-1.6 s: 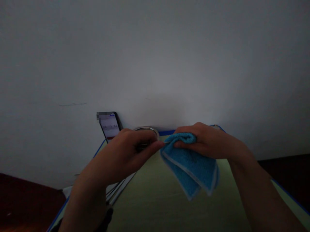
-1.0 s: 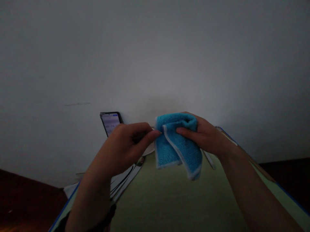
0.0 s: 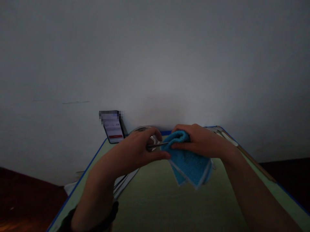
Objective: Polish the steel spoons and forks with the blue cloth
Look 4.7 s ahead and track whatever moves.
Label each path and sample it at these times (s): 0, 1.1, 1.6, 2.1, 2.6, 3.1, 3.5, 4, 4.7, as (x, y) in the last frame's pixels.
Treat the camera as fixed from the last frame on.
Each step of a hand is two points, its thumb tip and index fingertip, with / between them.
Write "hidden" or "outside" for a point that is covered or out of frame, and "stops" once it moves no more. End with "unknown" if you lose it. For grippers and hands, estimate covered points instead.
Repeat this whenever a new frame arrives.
blue cloth: (188, 159) (185, 152) (180, 145) (182, 146) (189, 153) (193, 151) (198, 156) (196, 171) (193, 161)
steel spoon: (162, 144) (166, 141) (164, 141) (167, 140) (166, 142) (168, 141) (169, 142) (171, 155) (168, 148)
left hand: (170, 154)/(163, 143) (166, 143)/(163, 146) (166, 144)/(162, 148) (165, 145)/(161, 152) (163, 145)/(155, 154) (161, 146)/(156, 154) (160, 144)/(159, 150) (168, 154)/(165, 164) (164, 148)/(159, 161)
right hand: (172, 147)/(172, 141) (177, 143)/(178, 142) (176, 142)/(174, 140) (177, 144)/(176, 136) (183, 149)/(182, 145) (185, 142)/(186, 143) (188, 147)/(187, 147) (183, 157)/(181, 158) (180, 149)/(185, 150)

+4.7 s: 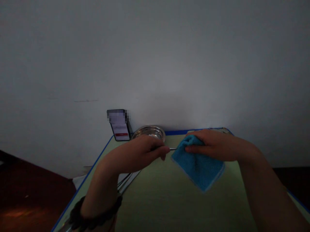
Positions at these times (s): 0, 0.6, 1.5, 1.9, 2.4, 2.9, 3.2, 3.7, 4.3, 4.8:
blue cloth: (199, 164) (198, 155) (195, 152) (194, 155) (190, 152) (188, 149) (191, 150) (195, 160) (192, 142) (180, 136)
steel spoon: (173, 149) (172, 144) (171, 143) (169, 147) (168, 145) (167, 141) (168, 141) (174, 142) (169, 128) (162, 127)
left hand: (170, 149)/(164, 162) (168, 146)/(161, 153) (175, 150)/(168, 149) (177, 152)/(177, 142) (173, 148)/(170, 144) (171, 145)/(172, 140) (169, 144)/(168, 141) (171, 144)/(168, 146) (167, 125)/(165, 134) (160, 121)/(158, 137)
right hand: (186, 150)/(191, 152) (189, 145)/(188, 143) (187, 142)/(184, 139) (184, 145)/(185, 142) (185, 146)/(183, 142) (183, 146)/(183, 141) (189, 142)/(186, 140) (187, 150)/(190, 151) (186, 121)/(194, 130) (183, 118)/(180, 124)

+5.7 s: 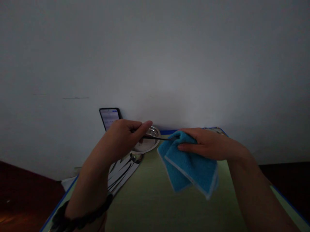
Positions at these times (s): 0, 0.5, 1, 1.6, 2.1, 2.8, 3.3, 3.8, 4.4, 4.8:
blue cloth: (188, 162) (194, 163) (197, 166) (198, 167) (199, 168) (195, 158) (192, 163) (193, 163) (194, 166) (193, 158)
steel spoon: (162, 139) (166, 140) (168, 144) (169, 146) (170, 145) (169, 143) (167, 145) (169, 145) stops
left hand: (152, 125)/(142, 143) (161, 129)/(151, 149) (165, 139)/(154, 155) (170, 148)/(157, 157) (169, 147)/(159, 156) (163, 145)/(159, 155) (159, 148)/(156, 157) (164, 148)/(156, 158) (164, 149)/(154, 158) (164, 147)/(154, 156)
right hand: (179, 149)/(174, 146) (179, 145)/(176, 144) (178, 149)/(179, 149) (177, 153)/(177, 149) (177, 154)/(177, 151) (182, 145)/(184, 145) (180, 148)/(180, 148) (183, 150)/(180, 147) (179, 152)/(178, 149) (184, 147)/(184, 145)

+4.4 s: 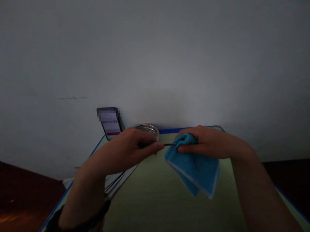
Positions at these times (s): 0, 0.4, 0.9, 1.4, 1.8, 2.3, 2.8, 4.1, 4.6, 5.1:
blue cloth: (193, 165) (192, 157) (188, 141) (187, 155) (180, 145) hidden hidden (178, 156) (183, 170) (183, 163)
steel spoon: (169, 144) (169, 142) (166, 131) (166, 140) (157, 130) (190, 142) (187, 136) (162, 133) (167, 142) (167, 143)
left hand: (163, 148)/(153, 157) (163, 147)/(154, 155) (161, 141)/(154, 149) (162, 145)/(155, 154) (154, 132)/(151, 144) (196, 152)/(191, 159) (179, 157)/(176, 159) (160, 123)/(162, 126) (163, 122)/(163, 123) (164, 125)/(165, 127)
right hand: (179, 151)/(178, 148) (184, 146)/(184, 144) (179, 131)/(185, 127) (179, 141)/(179, 145) (174, 123)/(174, 128) unknown

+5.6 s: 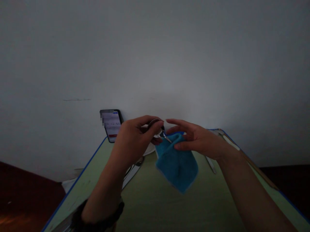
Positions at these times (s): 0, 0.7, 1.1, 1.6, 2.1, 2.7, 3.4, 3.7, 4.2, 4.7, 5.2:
blue cloth: (177, 162) (193, 174) (196, 175) (192, 172) (196, 172) (194, 174) (194, 173) (201, 170) (183, 164) (178, 167) (188, 164)
left hand: (163, 123)/(164, 124) (169, 132)/(166, 145) (167, 133)/(159, 142) (173, 134)/(168, 144) (162, 130)/(159, 143) (166, 133)/(161, 144) (165, 130)/(158, 144) (158, 123)/(146, 145) (172, 128)/(161, 148) (173, 134)/(164, 148) (171, 129)/(162, 146)
right hand: (176, 149)/(167, 122) (169, 149)/(178, 157) (173, 149)/(175, 156) (172, 149)/(176, 154) (177, 149)/(182, 154) (175, 151)/(181, 156) (176, 150)/(181, 155) (182, 147)/(187, 153) (172, 144)/(180, 151) (167, 149)/(168, 153) (177, 144)/(182, 151)

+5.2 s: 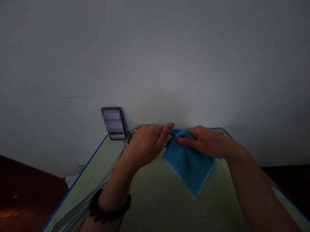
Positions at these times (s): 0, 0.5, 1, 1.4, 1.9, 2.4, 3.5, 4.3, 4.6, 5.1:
blue cloth: (189, 162) (192, 166) (203, 163) (196, 138) (190, 145) (188, 150) (159, 155) (166, 131) (164, 125) (178, 133)
steel spoon: (171, 138) (173, 137) (163, 127) (165, 144) (167, 155) (164, 149) (150, 126) (149, 130) (144, 123) (161, 127)
left hand: (172, 127)/(163, 144) (172, 129)/(167, 138) unknown
right hand: (178, 142)/(183, 149) (178, 148)/(181, 149) (188, 142)/(191, 146) (201, 127)/(195, 137) (197, 122)/(181, 128) (190, 129)/(180, 132) (158, 138)/(165, 149) (175, 116)/(167, 111) (180, 110)/(170, 106) (185, 111)/(176, 111)

